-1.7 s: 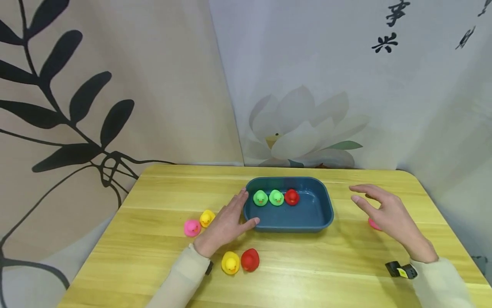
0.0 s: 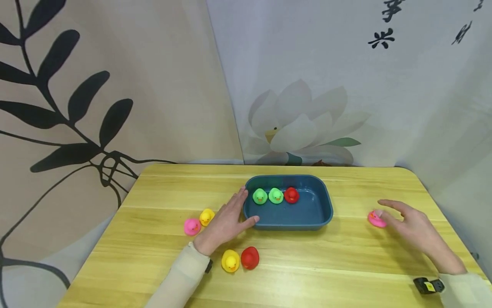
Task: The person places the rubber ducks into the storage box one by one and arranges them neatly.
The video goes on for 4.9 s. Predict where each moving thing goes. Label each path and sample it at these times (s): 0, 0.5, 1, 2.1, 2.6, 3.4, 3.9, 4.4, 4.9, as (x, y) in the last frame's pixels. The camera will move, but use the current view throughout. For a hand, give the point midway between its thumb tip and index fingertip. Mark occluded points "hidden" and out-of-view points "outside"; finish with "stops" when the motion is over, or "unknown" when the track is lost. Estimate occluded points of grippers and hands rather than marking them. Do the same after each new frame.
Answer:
pink rubber duck: (377, 219) (377, 218) (377, 219) (378, 214) (375, 209) (363, 202) (351, 197) (338, 195) (323, 192)
right hand: (372, 206) (370, 211) (369, 212) (373, 211) (370, 207) (359, 200) (346, 197) (333, 194) (320, 192)

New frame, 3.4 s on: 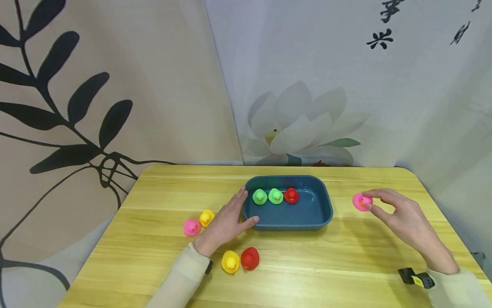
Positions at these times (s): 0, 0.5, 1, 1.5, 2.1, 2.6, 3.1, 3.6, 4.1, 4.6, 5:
pink rubber duck: (362, 202) (350, 197) (337, 195) (323, 192) (314, 191) (308, 191) (306, 194) stops
right hand: (358, 200) (346, 197) (333, 194) (320, 192) (311, 190) (305, 190) (302, 192) stops

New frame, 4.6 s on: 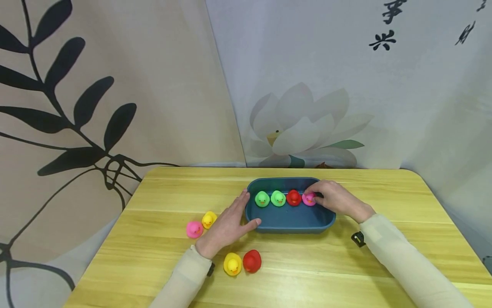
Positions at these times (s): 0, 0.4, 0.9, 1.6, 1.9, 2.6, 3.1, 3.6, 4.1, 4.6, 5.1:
right hand: (304, 198) (304, 198) (310, 193) (321, 199) (322, 205) (321, 211) stops

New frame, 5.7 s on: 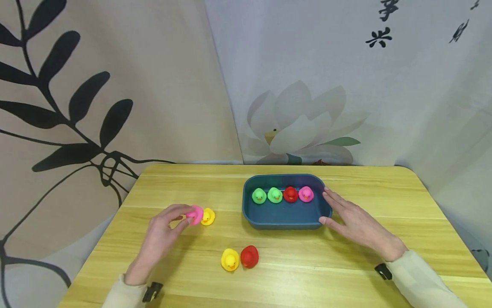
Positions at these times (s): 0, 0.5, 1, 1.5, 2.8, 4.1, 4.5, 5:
pink rubber duck: (195, 215) (225, 204) (250, 200) (260, 208) (261, 214) stops
left hand: (189, 216) (218, 205) (244, 200) (254, 207) (260, 214) (221, 202) (210, 204) (204, 210)

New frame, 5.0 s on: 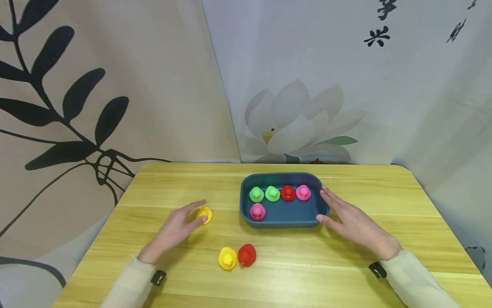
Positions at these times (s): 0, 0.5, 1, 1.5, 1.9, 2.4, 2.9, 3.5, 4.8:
yellow rubber duck: (204, 216) (205, 216) (205, 219) (210, 215) (217, 214) (227, 213) (243, 208) (263, 204) (274, 207)
left hand: (202, 209) (201, 217) (201, 217) (206, 214) (212, 213) (222, 212) (238, 208) (259, 203) (271, 204)

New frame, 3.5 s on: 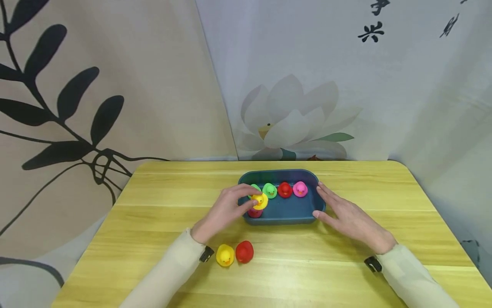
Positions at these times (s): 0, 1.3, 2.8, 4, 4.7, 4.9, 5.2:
yellow rubber duck: (260, 201) (271, 204) stops
left hand: (255, 200) (268, 201) (270, 205) (234, 209) (232, 228) (232, 233) (231, 242)

